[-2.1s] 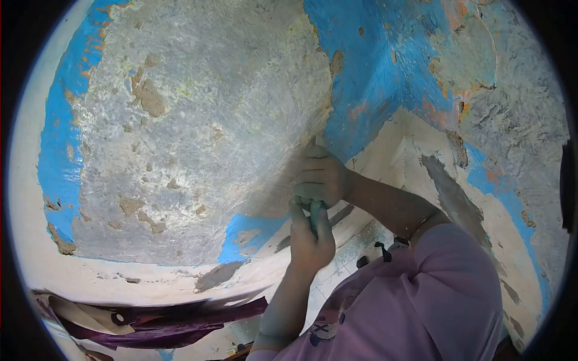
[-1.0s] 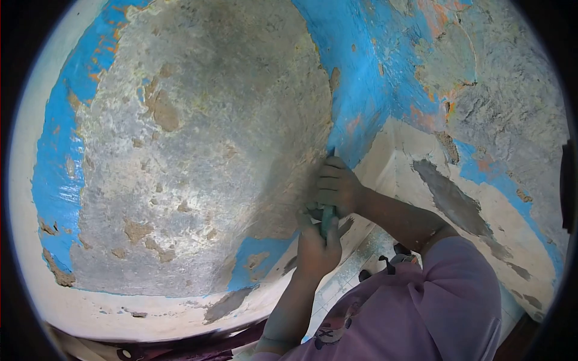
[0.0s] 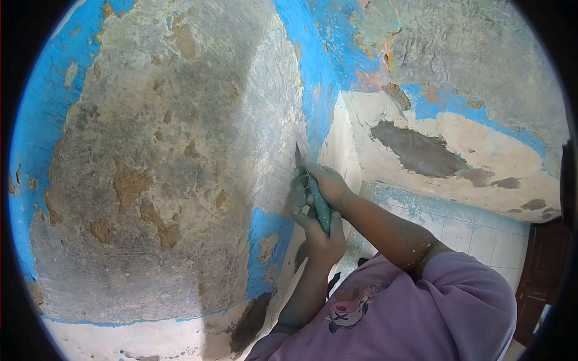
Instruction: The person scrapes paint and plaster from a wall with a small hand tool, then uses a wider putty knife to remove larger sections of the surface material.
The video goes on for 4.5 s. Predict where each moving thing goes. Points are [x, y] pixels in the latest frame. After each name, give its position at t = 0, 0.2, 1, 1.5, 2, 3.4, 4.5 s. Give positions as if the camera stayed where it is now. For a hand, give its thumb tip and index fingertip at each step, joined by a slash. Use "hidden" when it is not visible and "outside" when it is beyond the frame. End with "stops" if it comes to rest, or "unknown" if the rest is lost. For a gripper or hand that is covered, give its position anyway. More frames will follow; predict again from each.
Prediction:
green-handled putty knife: [312, 186] [311, 186] [315, 171] [319, 170] [321, 177] [321, 171] [315, 169]
left hand: [333, 214]/[308, 198] [332, 211]/[308, 191] [325, 172]/[309, 156] [337, 185]/[315, 162] [340, 195]/[320, 174] [336, 190]/[320, 169] [330, 195]/[314, 176]
right hand: [303, 160]/[294, 178] [308, 166]/[314, 150] [311, 156]/[314, 146] [314, 152]/[310, 145] [314, 158]/[306, 152] [318, 154]/[314, 148] [310, 158]/[309, 144]

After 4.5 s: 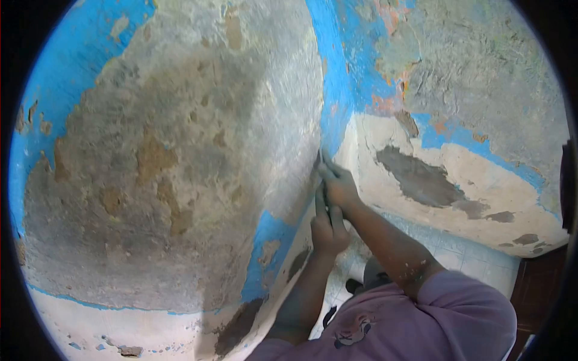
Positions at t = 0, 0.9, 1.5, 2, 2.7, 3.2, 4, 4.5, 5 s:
green-handled putty knife: [324, 182] [334, 195] [323, 189] [326, 192] [334, 185] [331, 174] [331, 174] [332, 180] [335, 183]
left hand: [336, 209]/[322, 189] [337, 222]/[321, 211] [333, 214]/[319, 202] [331, 210]/[334, 209] [344, 204]/[353, 209] [338, 195]/[345, 197] [338, 201]/[342, 198] [348, 197]/[346, 188] [341, 191]/[353, 193]
right hand: [321, 171]/[321, 158] [333, 189]/[334, 170] [322, 180]/[323, 158] [323, 175]/[327, 150] [328, 181]/[323, 164] [327, 167]/[326, 153] [327, 159]/[326, 154] [325, 167]/[324, 160] [330, 171]/[328, 149]

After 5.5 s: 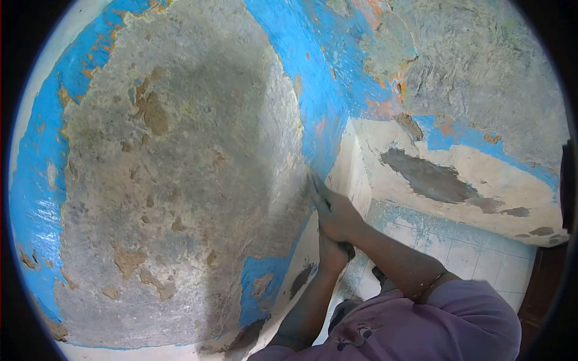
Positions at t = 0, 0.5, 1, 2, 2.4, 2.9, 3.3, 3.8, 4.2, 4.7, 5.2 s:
green-handled putty knife: [325, 206] [326, 189] [325, 223] [315, 225] [320, 211] [321, 219] [323, 207] [325, 222] [324, 207] [322, 222] [327, 229]
left hand: [340, 229]/[346, 222] [334, 213]/[335, 204] [331, 240]/[329, 227] [314, 246]/[316, 228] [320, 226]/[321, 219] [323, 238]/[323, 224] [323, 228]/[324, 218] [330, 241]/[333, 231] [324, 230]/[326, 224] [321, 233]/[322, 221] [324, 241]/[325, 228]
right hand: [317, 204]/[317, 178] [318, 181]/[317, 170] [317, 211]/[318, 191] [308, 214]/[305, 210] [311, 205]/[309, 204] [311, 206]/[310, 203] [314, 196]/[314, 187] [315, 211]/[314, 204] [317, 192]/[314, 190] [313, 209]/[310, 201] [318, 216]/[319, 194]

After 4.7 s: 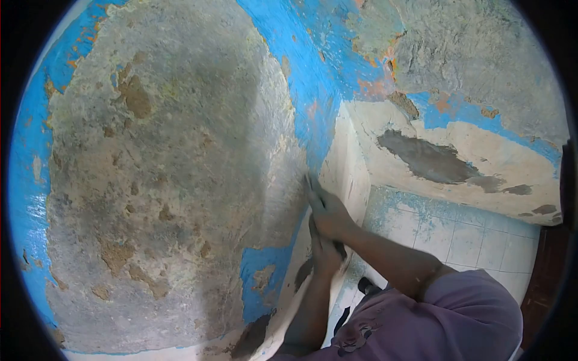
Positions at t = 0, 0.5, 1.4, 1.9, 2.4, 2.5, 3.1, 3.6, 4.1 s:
green-handled putty knife: [322, 208] [328, 215] [325, 207] [336, 203] [344, 215] [342, 220] [325, 207] [328, 199] [333, 202]
left hand: [321, 219]/[322, 207] [325, 227]/[325, 215] [325, 223]/[325, 211] [349, 226]/[343, 219] [346, 230]/[321, 214] [345, 238]/[317, 221] [330, 224]/[336, 221] [339, 217]/[349, 217] [340, 218]/[348, 216]
right hand: [311, 194]/[308, 187] [317, 201]/[316, 178] [313, 189]/[311, 171] [323, 190]/[321, 169] [343, 205]/[332, 202] [343, 210]/[334, 215] [311, 188]/[309, 196] [314, 179]/[316, 190] [316, 182]/[319, 193]

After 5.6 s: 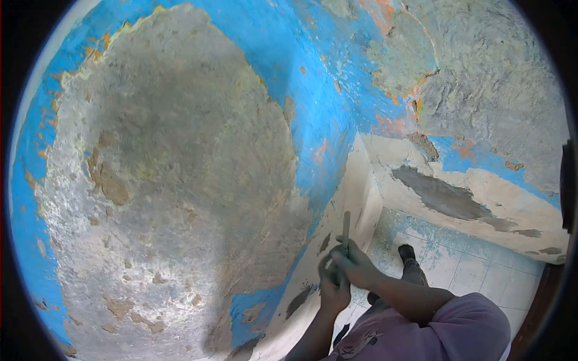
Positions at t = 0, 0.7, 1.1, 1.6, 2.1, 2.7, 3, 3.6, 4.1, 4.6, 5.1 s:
green-handled putty knife: [343, 247] [336, 255] [329, 247] [330, 243] [327, 246] [327, 243] [326, 241] [329, 243] [330, 246] [329, 252] [328, 236]
left hand: [345, 266]/[331, 252] [324, 244]/[343, 238] [319, 241]/[336, 245] [316, 237]/[333, 238] [314, 235]/[330, 237] [315, 235]/[330, 240] [315, 234]/[329, 238] [317, 232]/[331, 239] [316, 236]/[330, 243] [321, 236]/[334, 242] [314, 231]/[329, 236]
right hand: [337, 247]/[332, 242] [342, 253]/[331, 265] [335, 268]/[337, 252] [334, 265]/[338, 256] [333, 264]/[336, 256] [334, 265]/[339, 257] [332, 266]/[337, 257] [334, 265]/[339, 258] [334, 266]/[338, 262] [334, 265]/[338, 257] [329, 260]/[332, 254]

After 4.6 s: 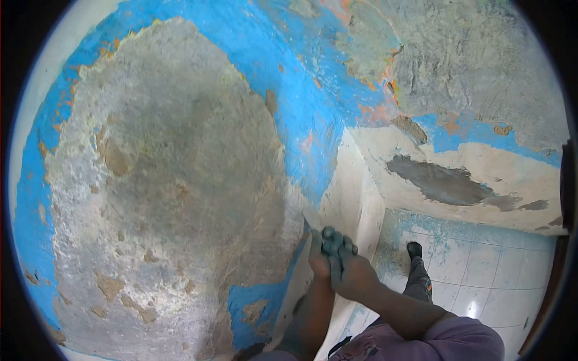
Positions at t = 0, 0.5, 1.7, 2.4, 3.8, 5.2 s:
green-handled putty knife: [327, 241] [324, 224] [333, 228] [333, 237] [329, 219] [320, 208]
left hand: [317, 225]/[331, 230] [309, 220]/[325, 224] [316, 221]/[333, 227] [321, 227]/[337, 230] [338, 206]/[329, 214] [331, 193]/[318, 206]
right hand: [333, 253]/[337, 246] [328, 249]/[331, 244] [342, 247]/[346, 242] [344, 250]/[339, 250] [340, 228]/[339, 240] [334, 222]/[334, 231]

